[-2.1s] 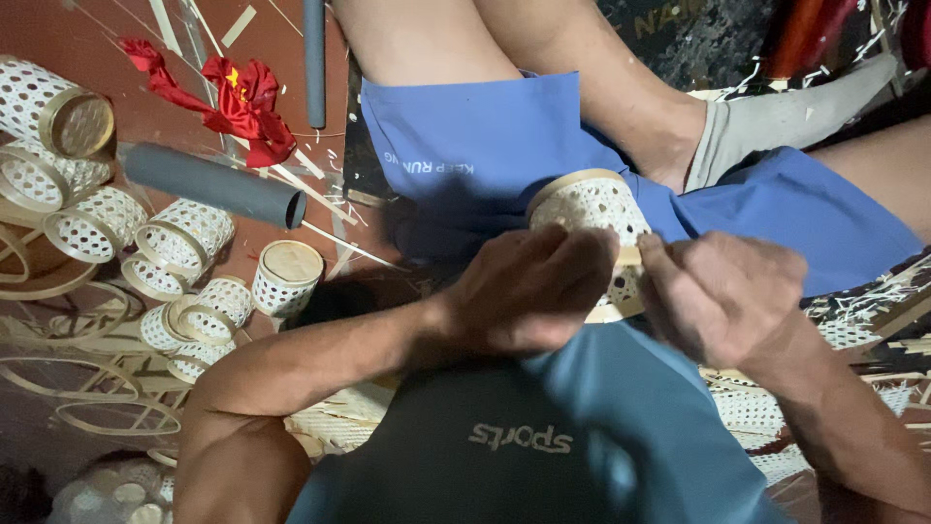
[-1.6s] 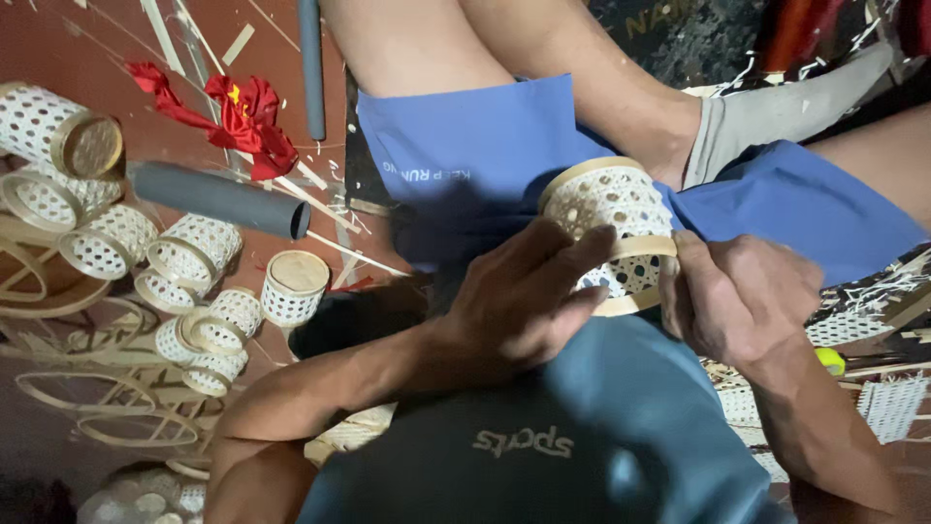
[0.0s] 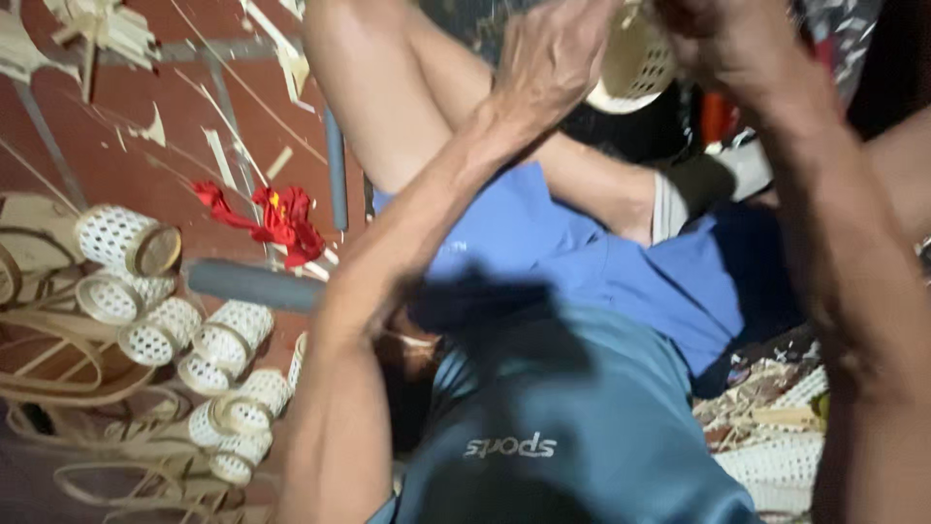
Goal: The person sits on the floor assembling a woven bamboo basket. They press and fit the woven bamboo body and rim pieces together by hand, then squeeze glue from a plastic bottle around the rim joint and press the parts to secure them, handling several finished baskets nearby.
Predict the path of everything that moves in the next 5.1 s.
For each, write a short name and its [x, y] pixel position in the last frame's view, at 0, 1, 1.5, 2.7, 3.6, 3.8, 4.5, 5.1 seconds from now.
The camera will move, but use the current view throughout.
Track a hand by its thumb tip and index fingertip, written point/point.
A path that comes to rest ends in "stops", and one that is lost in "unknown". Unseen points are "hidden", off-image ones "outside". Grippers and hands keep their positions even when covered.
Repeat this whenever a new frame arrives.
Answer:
woven bamboo basket: [631, 61] [624, 66] [620, 72] [610, 95] [604, 95] [602, 97] [605, 96] [606, 81]
left hand: [603, 30]/outside [612, 22]/[610, 14] [591, 42]/[598, 17] [606, 47]/[603, 37] [576, 96]/[580, 48] [570, 101]/[574, 60] [582, 137]/[567, 61] [574, 132]/[566, 59]

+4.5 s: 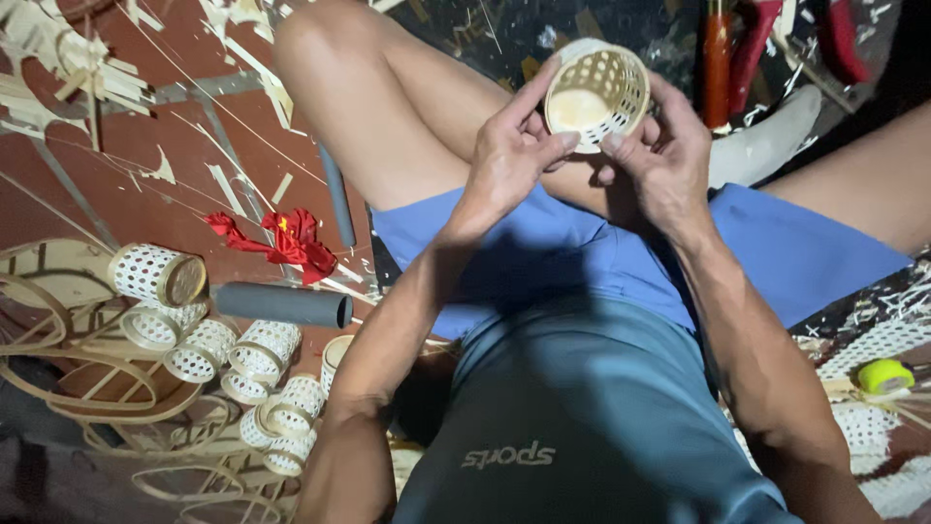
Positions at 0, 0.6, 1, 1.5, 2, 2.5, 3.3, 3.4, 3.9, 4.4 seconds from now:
woven bamboo basket: [596, 96] [594, 84] [600, 73] [602, 97] [613, 79] [627, 101] [643, 59] [643, 56] [641, 70] [639, 59]
left hand: [576, 141]/[553, 61] [566, 139]/[549, 64] [557, 149]/[560, 87] [591, 60]/[615, 20] [637, 11]/[633, 4] [640, 71]/[638, 49] [600, 98]/outside [597, 100]/outside [598, 132]/[615, 5] [612, 140]/outside
right hand: [607, 134]/[631, 72] [620, 144]/[639, 83] [631, 136]/[660, 119] [641, 58]/[657, 53] [657, 31]/[681, 28] [655, 91]/[673, 71] [724, 28]/[712, 7] [719, 41]/[706, 7] [714, 67]/[702, 21] [696, 129]/[756, 12]

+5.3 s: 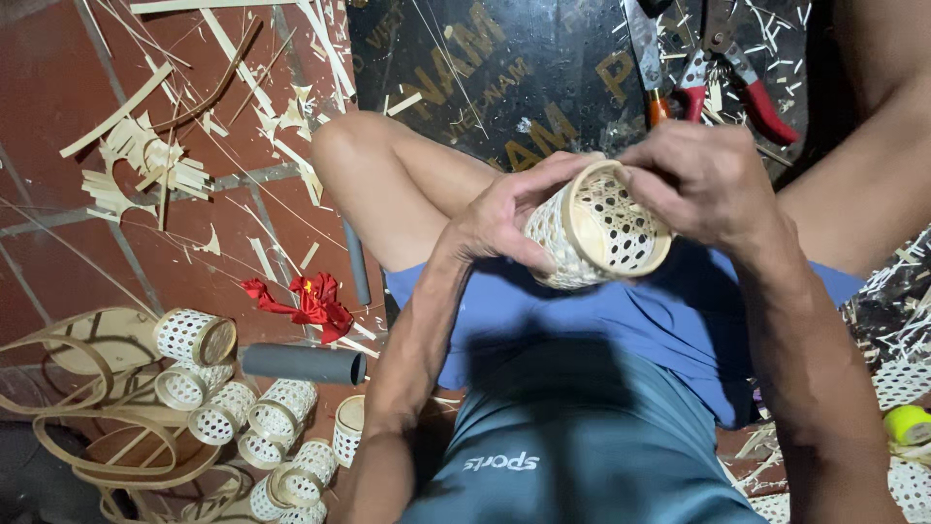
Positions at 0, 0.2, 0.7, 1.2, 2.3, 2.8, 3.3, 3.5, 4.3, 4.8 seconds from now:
woven bamboo basket: [596, 223] [585, 219] [572, 188] [638, 168] [696, 129] [675, 189] [663, 196] [664, 197] [644, 198] [636, 200]
plastic glue bottle with red cap: hidden hidden hidden hidden hidden [878, 127] [850, 140] [842, 147] [788, 160] [832, 161]
left hand: [547, 270]/[594, 167] [526, 256]/[575, 142] [500, 156]/[580, 103] [533, 151]/[620, 120] [563, 139]/[656, 125] [541, 191]/[645, 180] [546, 195]/[639, 192] [546, 196]/[641, 192] [541, 200]/[617, 192] [528, 199]/[610, 183]
right hand: [621, 170]/[629, 161] [640, 171]/[647, 164] [656, 180]/[666, 170] outside unknown

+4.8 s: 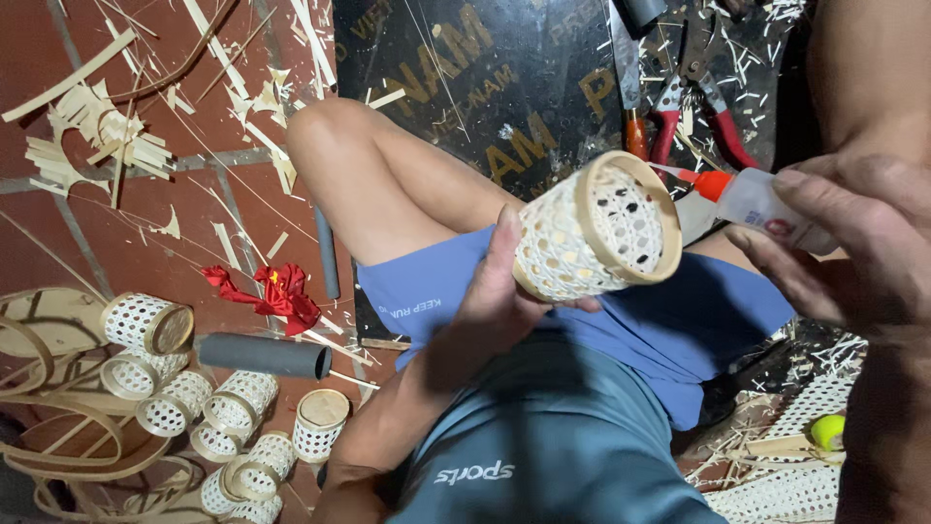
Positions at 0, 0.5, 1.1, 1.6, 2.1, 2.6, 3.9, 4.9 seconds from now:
woven bamboo basket: [596, 229] [589, 236] [590, 246] [588, 234] [588, 217] [538, 100] stops
plastic glue bottle with red cap: [768, 208] [782, 219] [773, 236] [750, 272] [760, 237] [608, 108] [610, 184] [619, 205]
knife with orange handle: [630, 96] [630, 96] [630, 96] [630, 96] [630, 96] [630, 96] [650, 123] [736, 333]
left hand: [498, 215]/[576, 204] [513, 215]/[567, 167] [518, 229]/[568, 172] [506, 213]/[567, 179] [507, 193]/[567, 170] [482, 67]/[481, 56] [620, 201]/[619, 113] [621, 220]/[662, 140]
right hand: [765, 221]/[787, 187] [764, 234]/[813, 172] [799, 225]/[783, 203] [752, 280]/[762, 225] [744, 215]/[757, 182] [617, 115]/[618, 93] [633, 99]/[636, 97] [658, 234]/[690, 147]

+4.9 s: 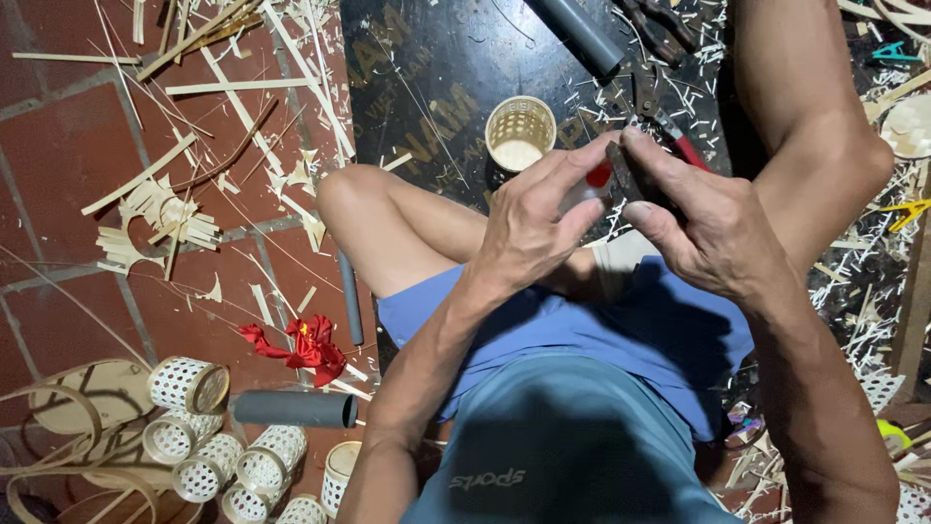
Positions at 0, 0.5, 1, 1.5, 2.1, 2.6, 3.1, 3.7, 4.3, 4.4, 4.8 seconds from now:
woven bamboo basket: [519, 138] [519, 138] [519, 138] [519, 138] [534, 138] [528, 209] [539, 217] [540, 225] [536, 228] stops
plastic glue bottle with red cap: [591, 189] [597, 209] [557, 174] [568, 170] [617, 123] [685, 213] [681, 210] [695, 216] stops
knife with orange handle: [628, 172] [659, 148] [584, 88] [545, 116] stops
left hand: [597, 205]/[611, 130] [609, 229]/[616, 158] [566, 186]/[551, 133] [560, 179]/[538, 160] [538, 193]/[506, 100] [546, 242]/[493, 168] [552, 251]/[502, 171] [554, 265]/[504, 177] [554, 300]/[499, 177] [553, 301]/[498, 178] [549, 306]/[499, 182]
right hand: [627, 209]/[635, 135] [667, 171]/[681, 101] [584, 86]/[602, 68] [558, 185]/[564, 157] [603, 136]/[602, 104] [668, 224]/[695, 175] [664, 218]/[691, 168] [670, 224]/[686, 182] [680, 227]/[699, 184] [678, 226]/[696, 182] [667, 238]/[671, 209]

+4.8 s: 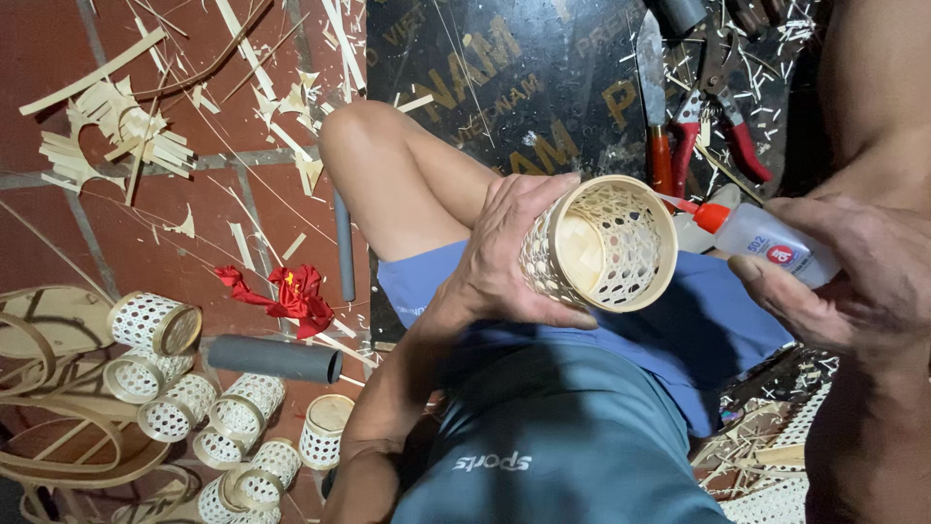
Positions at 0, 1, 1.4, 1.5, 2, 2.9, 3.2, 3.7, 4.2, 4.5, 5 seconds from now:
woven bamboo basket: [601, 245] [613, 258] [617, 259] [616, 260] [595, 193] [594, 197] [588, 190] [588, 200] [579, 215] [577, 220] [605, 250]
plastic glue bottle with red cap: [768, 245] [766, 283] [751, 279] [752, 280] [759, 298] [743, 299] [773, 296] [772, 298] [774, 306] [780, 304] [783, 257]
left hand: [590, 318]/[565, 176] [598, 296]/[593, 191] [599, 297]/[597, 193] [600, 297]/[598, 194] [603, 245]/[546, 134] [605, 274]/[545, 139] [600, 272]/[539, 137] [596, 281]/[533, 144] [589, 250]/[513, 163] [579, 247]/[510, 171] [592, 277]/[544, 192]
right hand: [733, 262]/[743, 228] [735, 310]/[743, 252] [725, 302]/[741, 241] [721, 309]/[735, 256] [728, 321]/[746, 253] [721, 323]/[724, 270] [743, 314]/[766, 253] [741, 310]/[767, 254] [744, 327]/[763, 271] [743, 329]/[754, 285] [757, 278]/[765, 234]

